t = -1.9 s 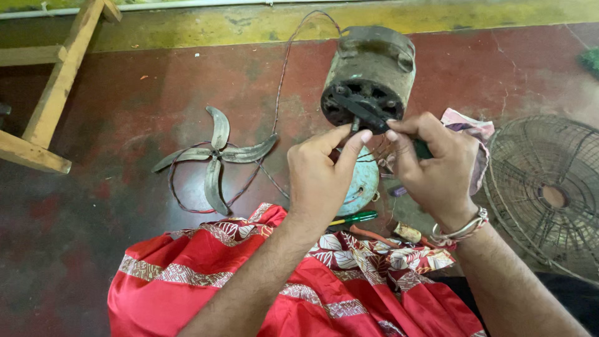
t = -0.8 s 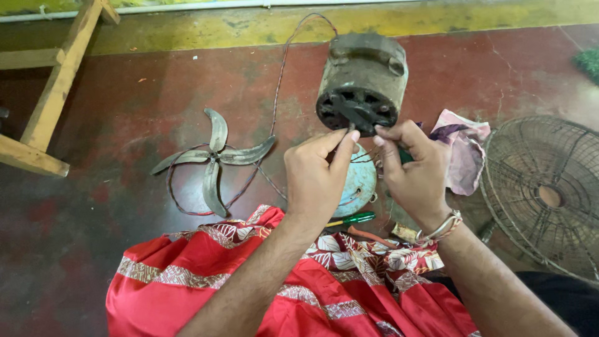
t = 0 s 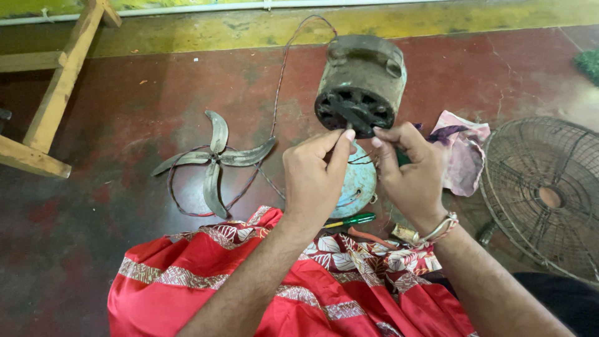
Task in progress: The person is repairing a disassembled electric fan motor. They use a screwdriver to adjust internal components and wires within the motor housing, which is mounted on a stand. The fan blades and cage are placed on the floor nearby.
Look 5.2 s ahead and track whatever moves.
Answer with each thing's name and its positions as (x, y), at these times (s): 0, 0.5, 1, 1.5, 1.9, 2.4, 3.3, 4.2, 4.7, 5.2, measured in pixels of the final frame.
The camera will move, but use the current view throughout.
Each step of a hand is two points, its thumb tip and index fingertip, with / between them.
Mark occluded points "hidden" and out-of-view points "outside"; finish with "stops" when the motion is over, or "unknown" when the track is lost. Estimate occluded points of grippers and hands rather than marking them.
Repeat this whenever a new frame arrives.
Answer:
fan motor on blue stand: (361, 84) (365, 80) (375, 83) (383, 86) (380, 88) (381, 90) stops
green-handled flat metal tool: (386, 140) (412, 121) (441, 123) (464, 139) (470, 132) (485, 127) (487, 127) (482, 137) (479, 143) (471, 143)
left hand: (350, 132)/(351, 137) (358, 131)/(355, 126) (393, 67)/(392, 11) (398, 44)/(388, 30) (387, 44)/(375, 32) stops
right hand: (379, 141)/(381, 138) (414, 119)/(411, 107) (432, 112)/(431, 106) (430, 116)/(429, 109) (423, 123)/(415, 107) (426, 126)/(407, 115) (419, 128)/(405, 115) (419, 134)/(405, 119) stops

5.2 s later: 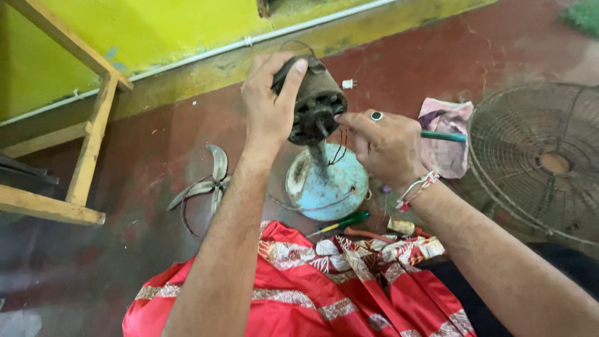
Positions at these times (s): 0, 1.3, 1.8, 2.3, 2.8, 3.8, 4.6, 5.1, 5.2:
green-handled flat metal tool: (402, 131) (402, 148) (397, 133) (399, 151) (385, 135) (400, 145) (388, 147) (383, 153) (388, 148)
right hand: (355, 131)/(339, 123) (353, 133)/(341, 126) (353, 126)/(343, 120) (353, 134)/(341, 124) (341, 124)/(338, 123) (346, 135)/(332, 123) (349, 134)/(335, 120) (347, 136)/(335, 129) (353, 130)/(346, 126)

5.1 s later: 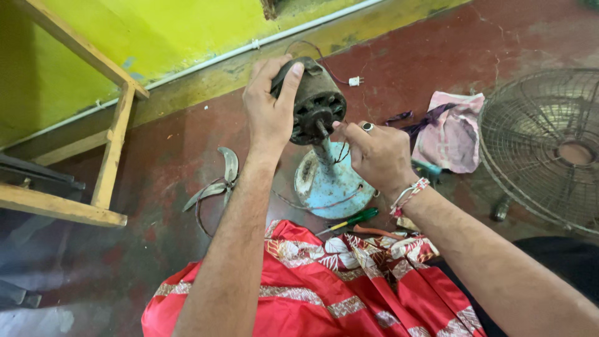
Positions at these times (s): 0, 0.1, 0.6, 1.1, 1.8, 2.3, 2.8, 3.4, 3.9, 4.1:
fan motor on blue stand: (314, 99) (314, 100) (314, 99) (326, 91) (327, 95) (326, 92) stops
green-handled flat metal tool: (386, 150) (390, 145) (367, 155) (354, 152) (351, 170) (350, 166) (354, 162) (349, 171) (348, 157) (352, 162)
left hand: (297, 67)/(289, 61) (297, 68)/(290, 61) (295, 68)/(287, 65) (308, 61)/(295, 56) (312, 64)/(313, 46) (306, 61)/(309, 44) stops
right hand: (349, 134)/(336, 128) (354, 128)/(347, 125) (344, 137)/(340, 131) (341, 137)/(340, 133) (345, 124)/(342, 120) (340, 124)/(338, 119) (349, 124)/(347, 125) (342, 132)/(347, 135) (334, 127)/(341, 128) (333, 130)/(340, 126)

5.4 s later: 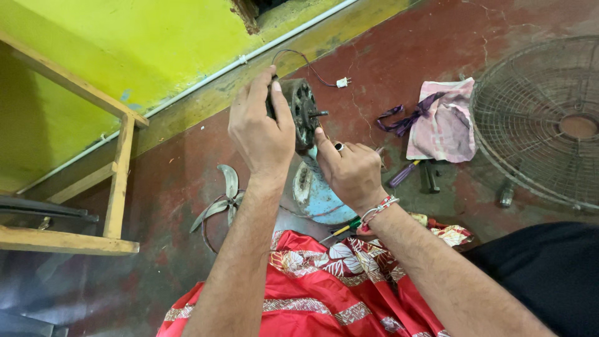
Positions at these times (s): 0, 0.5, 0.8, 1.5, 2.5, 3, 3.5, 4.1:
left hand: (275, 86)/(272, 68) (272, 87)/(275, 70) (273, 87)/(276, 69) (299, 105)/(279, 70) (293, 100)/(274, 68) stops
right hand: (321, 150)/(318, 129) (319, 153)/(317, 134) (320, 151)/(318, 132) (319, 155)/(319, 131) (317, 148)/(317, 132) (316, 150)/(317, 130) (320, 153)/(321, 145) (320, 146)/(317, 135)

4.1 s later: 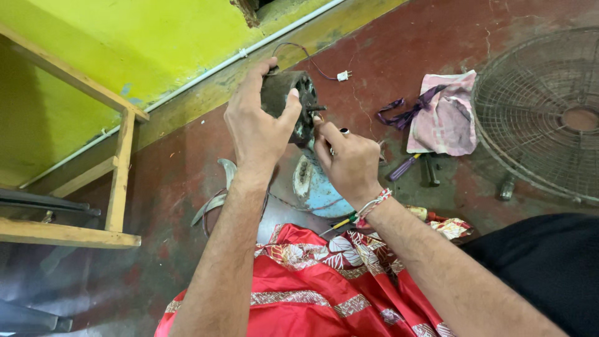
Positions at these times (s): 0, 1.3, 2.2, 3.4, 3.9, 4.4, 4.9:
green-handled flat metal tool: (337, 164) (341, 167) (342, 165) (348, 157) (350, 155) (361, 132) (371, 128)
left hand: (292, 93)/(272, 62) (291, 92)/(271, 63) (290, 92)/(272, 61) (292, 94)/(272, 63) (293, 93)/(273, 62) (280, 87)/(274, 66) (273, 77)/(279, 69)
right hand: (319, 138)/(316, 127) (320, 129)/(320, 136) (320, 130)/(320, 136) (319, 124)/(317, 123) (319, 122)/(320, 124) (338, 108)/(333, 107) (319, 117)/(325, 116)

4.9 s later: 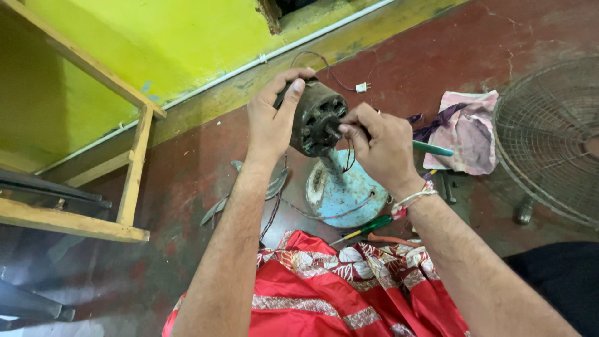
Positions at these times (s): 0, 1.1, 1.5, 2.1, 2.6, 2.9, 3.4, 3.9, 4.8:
green-handled flat metal tool: (393, 139) (399, 125) (394, 114) (401, 109) (407, 107) (414, 105) (413, 105) (400, 122) (395, 123)
left hand: (301, 83)/(307, 76) (302, 84)/(308, 78) (303, 83)/(310, 76) (301, 85)/(308, 78) (300, 84)/(306, 78) (301, 84)/(308, 78) (300, 78)/(304, 72) (311, 85)/(305, 61) (306, 85)/(298, 81)
right hand: (342, 125)/(348, 124) (342, 123)/(339, 121) (342, 130)/(333, 124) (339, 125)/(334, 123) (342, 126)/(335, 123) (352, 114)/(347, 112) (355, 109)/(348, 107) (352, 123)/(346, 123) (339, 132)/(338, 132)

